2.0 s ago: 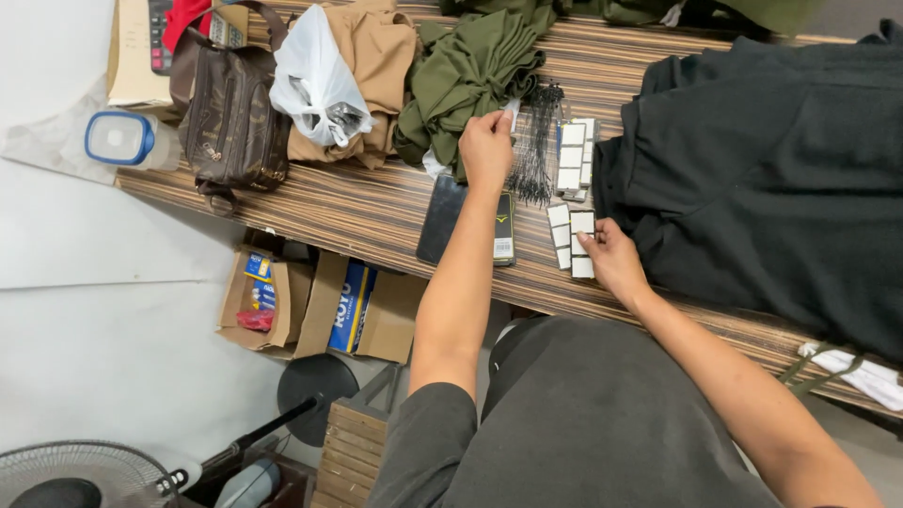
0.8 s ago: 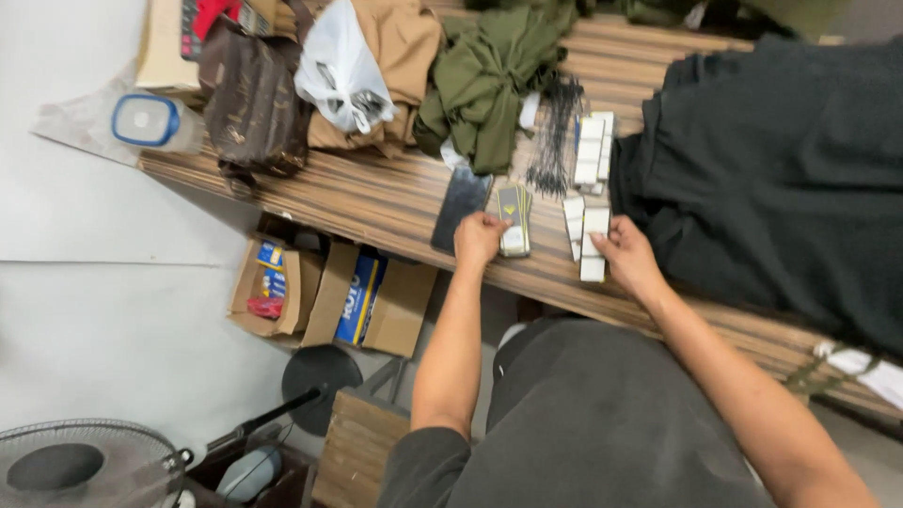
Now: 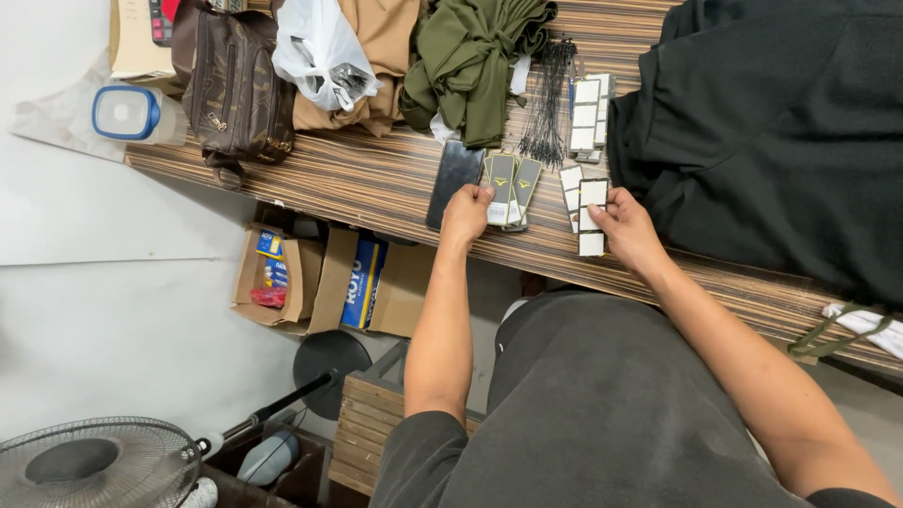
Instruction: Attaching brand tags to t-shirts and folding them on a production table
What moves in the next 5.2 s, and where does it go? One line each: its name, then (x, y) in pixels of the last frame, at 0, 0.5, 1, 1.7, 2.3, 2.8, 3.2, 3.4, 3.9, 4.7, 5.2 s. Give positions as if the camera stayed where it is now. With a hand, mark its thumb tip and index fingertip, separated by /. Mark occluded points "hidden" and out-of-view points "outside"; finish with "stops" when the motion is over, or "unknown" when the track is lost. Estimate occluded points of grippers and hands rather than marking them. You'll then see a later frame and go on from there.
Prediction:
black brand tag with yellow border: (499, 190) (495, 180) (663, 206) (820, 243) (829, 243) (837, 240) (841, 244) (832, 246) (870, 258) (901, 259) outside
thin black tag string: hidden hidden hidden (772, 213) (808, 212) hidden hidden hidden (890, 222) outside outside
left hand: (492, 192)/(489, 201) (484, 182)/(485, 191) (619, 194)/(618, 210) (768, 195)/(758, 186) (824, 171)/(808, 190) (659, 159)/(653, 169) (648, 194)/(643, 188) (678, 192)/(673, 189) (874, 234)/(873, 231) outside outside
right hand: (592, 207)/(594, 202) (574, 205)/(571, 196) (672, 192)/(662, 182) (841, 228)/(833, 220) (843, 228)/(842, 221) (845, 225)/(847, 218) (849, 219)/(845, 223) (839, 223)/(836, 227) (886, 240)/(869, 236) outside/(895, 250) outside/(902, 252)

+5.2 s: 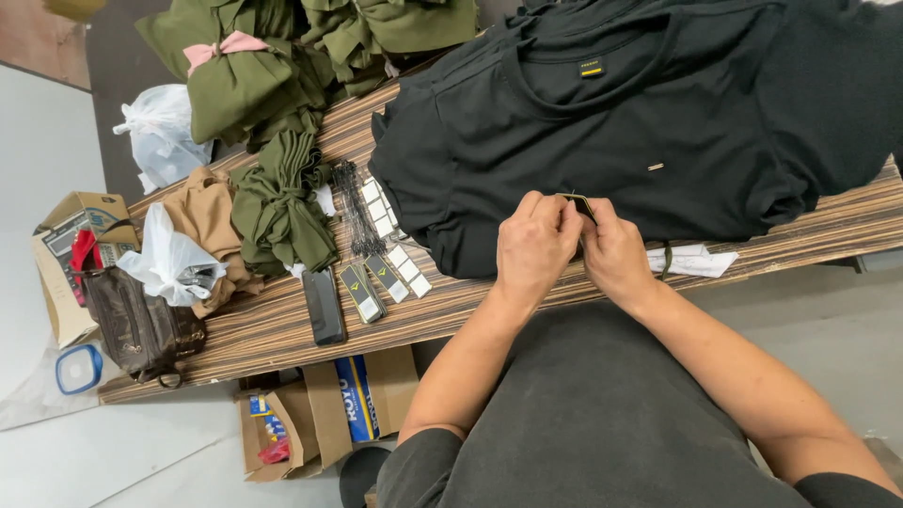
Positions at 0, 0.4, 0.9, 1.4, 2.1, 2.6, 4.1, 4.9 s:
black brand tag with yellow border: (580, 212) (576, 212) (565, 224) (562, 237) (571, 246) (566, 245) (559, 247) (522, 270)
tag with white squares: hidden hidden hidden hidden (571, 218) (561, 227) (547, 262) (509, 281)
thin black tag string: (573, 195) (568, 205) (544, 205) (551, 217) (550, 226) (550, 228) (545, 205) (512, 227)
tag with white squares: hidden hidden (405, 246) (405, 246) (405, 246) (405, 246) (395, 246) (386, 252)
left hand: (564, 207)/(561, 210) (564, 215)/(560, 215) (545, 217)/(545, 219) (554, 228)/(550, 224) (542, 239)/(538, 230) (543, 245)/(543, 239) (396, 238)/(406, 259) (384, 240)/(390, 251)
right hand: (585, 216)/(578, 215) (577, 212)/(570, 211) (565, 221)/(559, 208) (566, 232)/(551, 218) (581, 211)/(573, 206) (572, 226)/(559, 224) (540, 228)/(548, 223) (508, 249)/(514, 245)

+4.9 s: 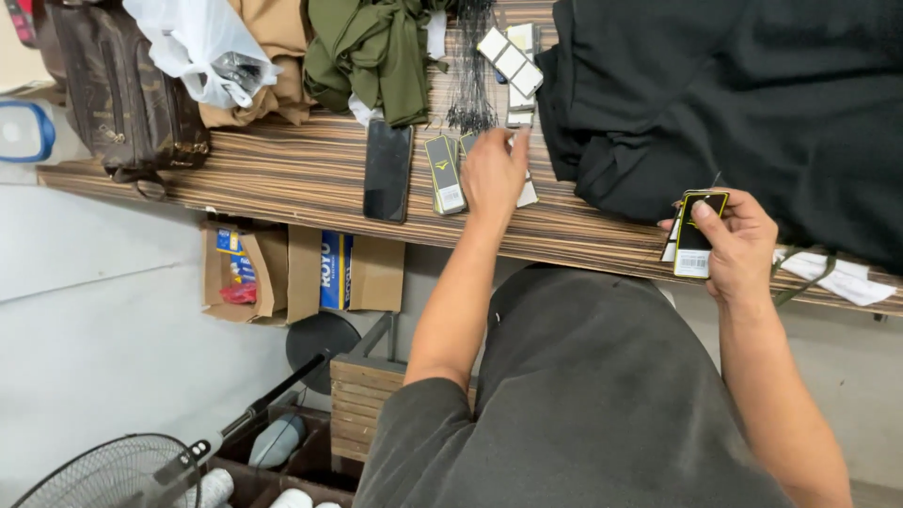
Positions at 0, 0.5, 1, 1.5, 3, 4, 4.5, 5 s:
black brand tag with yellow border: (698, 234) (732, 262) (820, 234) outside outside outside (901, 157) (899, 155)
tag with white squares: (672, 240) (704, 261) (792, 235) (883, 216) hidden hidden hidden hidden
thin black tag string: (715, 181) (759, 209) (862, 175) outside outside outside outside outside
black t-shirt: (769, 120) (769, 120) (769, 120) (769, 120) (769, 120) (835, 126) (834, 121) (829, 123)
tag with white squares: (516, 145) (521, 94) hidden hidden hidden hidden hidden hidden
left hand: (525, 130)/(512, 144) (522, 98)/(510, 103) (788, 224)/(775, 194) outside (820, 130)/(849, 98) outside outside outside
right hand: (696, 205)/(701, 202) (734, 230)/(738, 230) (819, 200)/(830, 191) outside outside outside outside outside

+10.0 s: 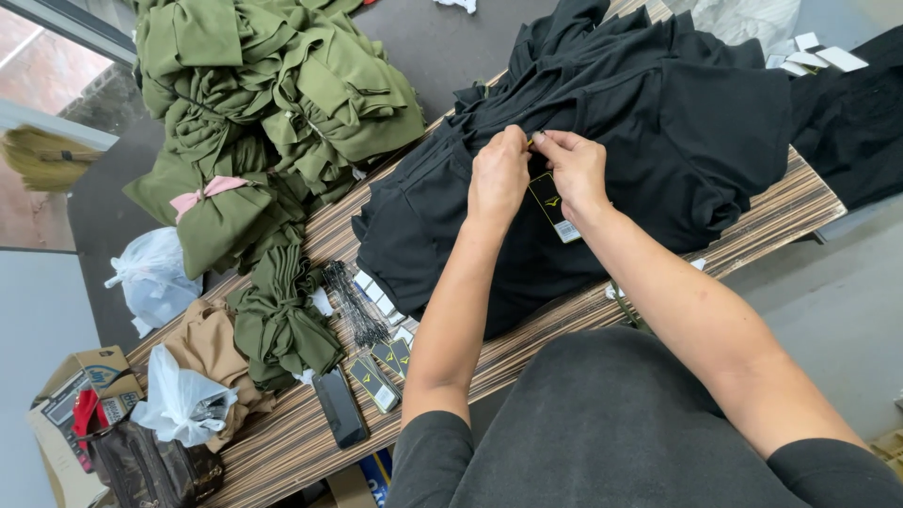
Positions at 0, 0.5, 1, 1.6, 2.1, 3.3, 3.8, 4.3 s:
thin black tag string: (532, 143) (541, 137) (542, 135) (542, 144) (541, 141) (548, 153) hidden hidden
black t-shirt: (567, 195) (567, 195) (561, 197) (561, 197) (561, 197) (561, 197) (561, 197) (545, 200)
left hand: (524, 154)/(521, 151) (538, 135)/(538, 130) (542, 124)/(542, 127) (545, 133)/(543, 135) (543, 132)/(542, 134) (547, 157)/(544, 160) (483, 256)/(448, 250) (449, 295)/(439, 302)
right hand: (532, 134)/(535, 131) (536, 139)/(535, 131) (536, 137)/(538, 129) (540, 146)/(538, 140) (543, 148)/(541, 143) (546, 165)/(545, 138) (676, 187)/(727, 145) (724, 208)/(729, 215)

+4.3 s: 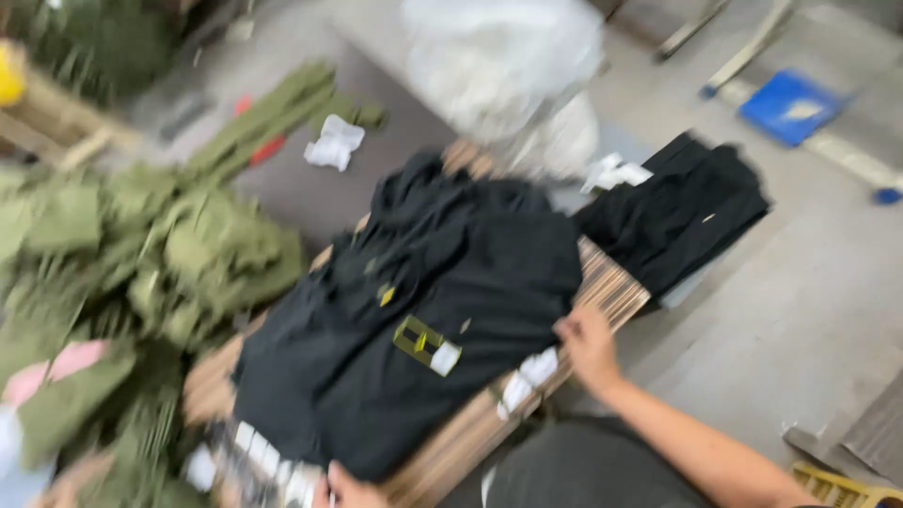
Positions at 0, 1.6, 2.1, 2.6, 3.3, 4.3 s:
black brand tag with yellow border: (426, 346) hidden (771, 277) (710, 218) (654, 163) (654, 163)
black t-shirt: (416, 339) (801, 272) (773, 194) (707, 167) (681, 211) (681, 211)
left hand: (337, 449)/(329, 459) (640, 304)/(618, 293) (625, 195)/(616, 185) (676, 236)/(674, 227) (726, 332)/(694, 352) (550, 355)/(553, 352)

